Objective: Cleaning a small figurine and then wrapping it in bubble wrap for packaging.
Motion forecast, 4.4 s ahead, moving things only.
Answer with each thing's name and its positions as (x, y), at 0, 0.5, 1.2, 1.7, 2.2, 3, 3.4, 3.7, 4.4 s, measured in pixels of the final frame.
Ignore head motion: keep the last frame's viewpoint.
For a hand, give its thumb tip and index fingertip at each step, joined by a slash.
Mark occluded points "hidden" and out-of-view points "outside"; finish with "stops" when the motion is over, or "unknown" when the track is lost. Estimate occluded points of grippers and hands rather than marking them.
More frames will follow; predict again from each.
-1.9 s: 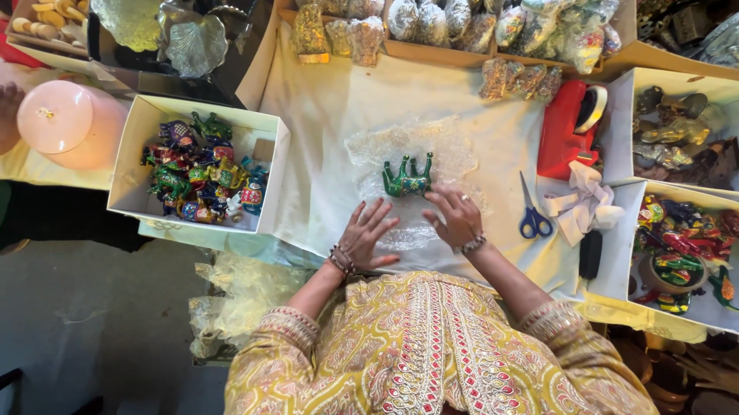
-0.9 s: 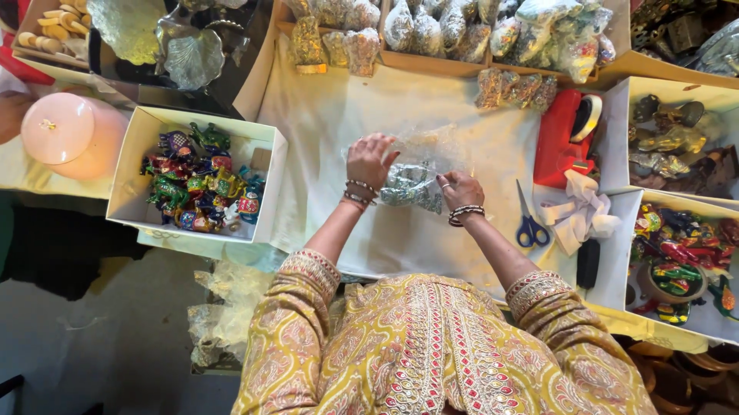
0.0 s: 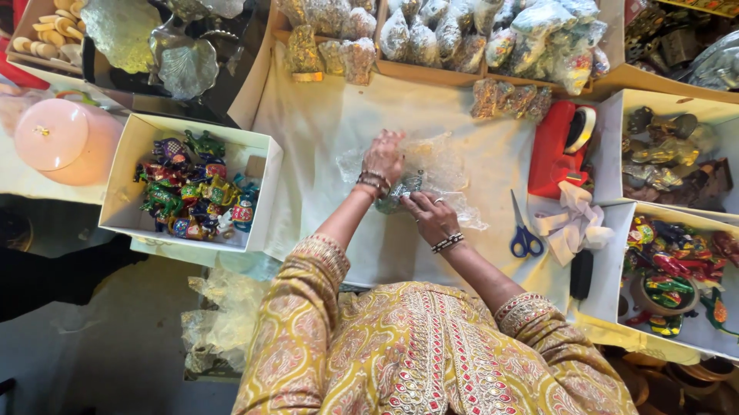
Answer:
clear bubble wrap sheet: (418, 180) (416, 180) (408, 182) (396, 186) (409, 189) stops
left hand: (401, 156)/(403, 137) (413, 150)/(410, 146) (407, 203)/(410, 193) (406, 208)/(415, 198) (408, 205)/(418, 195) (368, 185)/(365, 185) (404, 188)/(403, 161) (384, 204)/(378, 177) (406, 207)/(411, 190)
right hand: (416, 208)/(404, 195) (417, 209)/(402, 195) (417, 205)/(411, 199) (432, 188)/(420, 167) (468, 231)/(464, 227) (424, 214)/(418, 185) (431, 215)/(418, 187) (431, 213)/(418, 187) (423, 215)/(416, 186)

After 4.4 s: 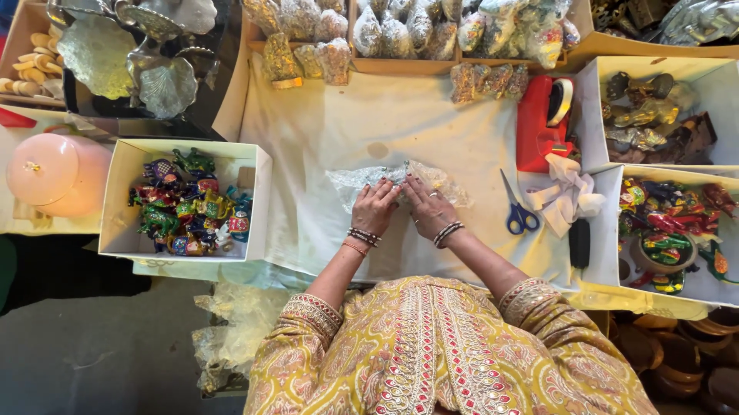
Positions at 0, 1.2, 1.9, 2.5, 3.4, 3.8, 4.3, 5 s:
green animal figurine: (390, 180) (397, 183) (413, 178) (411, 177) (404, 175) stops
right hand: (415, 210)/(404, 182) (423, 202)/(417, 195) (450, 196)/(449, 188) (556, 194)/(570, 175) (430, 190)/(419, 177) (447, 201)/(434, 189) (571, 138)/(573, 139) (552, 140)/(551, 142)

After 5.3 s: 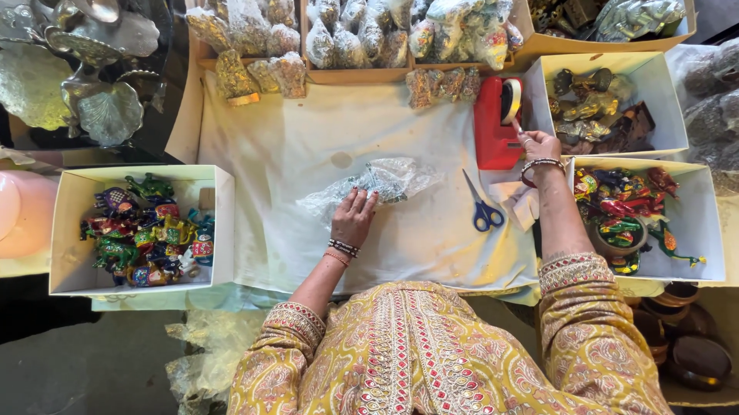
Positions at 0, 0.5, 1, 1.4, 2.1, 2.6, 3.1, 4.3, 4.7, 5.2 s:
green animal figurine: (376, 184) (378, 184) (379, 183) (380, 183) (377, 183) (375, 183) (376, 182) (364, 195) stops
strip of clear tape: (516, 127) (515, 144) (527, 155) (417, 193) (396, 196) hidden hidden hidden hidden hidden
left hand: (372, 211)/(375, 192) (372, 209)/(376, 191) (373, 208)/(377, 192) (376, 207)/(380, 190) (374, 209)/(378, 190) (374, 209)/(377, 190) (372, 209)/(373, 188) (355, 225)/(351, 220) (347, 219)/(342, 221) (368, 218)/(367, 206)
right hand: (519, 133)/(520, 135) (517, 145)/(520, 147) (528, 162)/(529, 157) (420, 190)/(421, 193) (394, 200)/(412, 201) (409, 203)/(418, 200) (425, 210)/(431, 208) (390, 209)/(379, 203) stops

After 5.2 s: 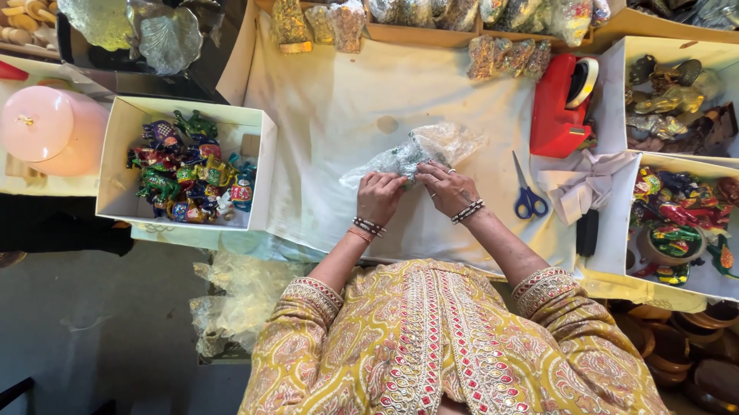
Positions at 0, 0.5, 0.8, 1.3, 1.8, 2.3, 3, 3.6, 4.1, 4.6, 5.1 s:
clear bubble wrap sheet: (415, 154) (413, 149) (414, 151) (415, 151) (405, 150) (401, 145) (404, 148) (407, 147) (413, 149) (410, 159) (409, 159)
blue-handled scissors: (524, 191) (524, 191) (524, 191) (524, 191) (524, 191) (524, 191) (524, 191) (524, 191) (526, 194) (522, 201) (458, 234)
left hand: (404, 189)/(405, 177) (404, 190)/(404, 185) (374, 194)/(385, 182) (377, 198)/(393, 181) (417, 198)/(419, 196) (417, 182)/(406, 175) (400, 192)/(385, 175) (396, 187)/(396, 179) (421, 197)/(421, 179) (395, 216)/(404, 211) (386, 195)/(363, 192)
right hand: (428, 184)/(419, 176) (420, 188)/(413, 177) (417, 195)/(406, 183) (418, 207)/(412, 189) (429, 198)/(424, 192) (421, 187)/(433, 179) (424, 176)/(427, 175) (463, 181)/(470, 185) (519, 217)/(535, 204) (516, 218)/(534, 205) (471, 252)/(459, 240)

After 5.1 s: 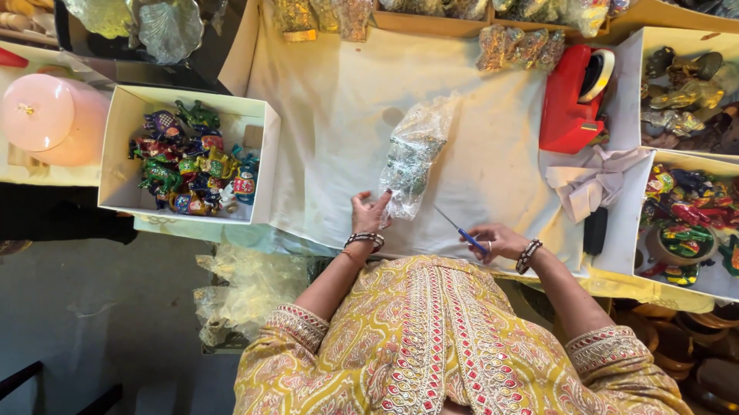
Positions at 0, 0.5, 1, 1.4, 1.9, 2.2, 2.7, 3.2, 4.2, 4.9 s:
blue-handled scissors: (462, 232) (439, 230) (434, 222) (434, 224) (426, 219) (419, 218) (411, 215) (408, 215) (432, 222) (495, 213)
small scrap of bubble wrap: hidden hidden hidden hidden hidden hidden hidden (379, 211) hidden (243, 140)
left hand: (390, 192)/(367, 188) (399, 211)/(388, 200) (406, 212)/(390, 201) (403, 215)/(390, 201) (391, 207)/(382, 202) (382, 206)/(381, 205) (380, 207)/(381, 207) (382, 209)/(382, 210) (239, 133)/(233, 125) (361, 178)/(375, 170)
right hand: (475, 250)/(464, 238) (448, 242)/(438, 241) (447, 236)/(433, 234) (448, 236)/(434, 233) (436, 229)/(427, 232) (431, 230)/(421, 230) (421, 227)/(412, 227) (420, 224)/(415, 226) (441, 234)/(435, 227) (514, 210)/(511, 199)

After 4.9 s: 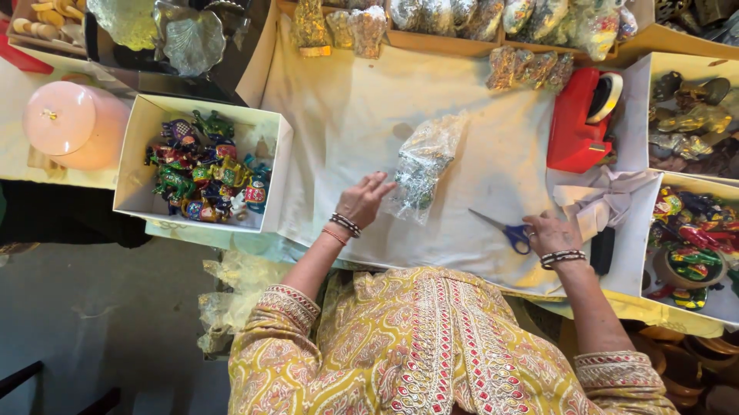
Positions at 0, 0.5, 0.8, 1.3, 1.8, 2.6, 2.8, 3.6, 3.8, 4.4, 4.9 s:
clear bubble wrap sheet: (425, 166) (426, 159) (423, 158) (422, 159) (422, 158) (425, 160) (427, 162) (442, 167) stops
left hand: (376, 190)/(390, 183) (396, 203)/(413, 195) (407, 206)/(413, 199) (416, 208)/(412, 203) (416, 208)/(415, 198) (418, 209)/(413, 197) (417, 207)/(397, 181) (420, 200)/(402, 185) (420, 200)/(402, 186) (417, 198)/(403, 184) (413, 203)/(401, 189)
right hand: (527, 228)/(524, 217) (430, 217)/(422, 195) (431, 206)/(422, 200) (429, 207)/(429, 202) (426, 203)/(437, 192) (427, 197)/(439, 181) (434, 192)/(440, 183) (431, 196)/(443, 189) (432, 196)/(444, 190) (432, 205)/(445, 197) (426, 205)/(431, 203)

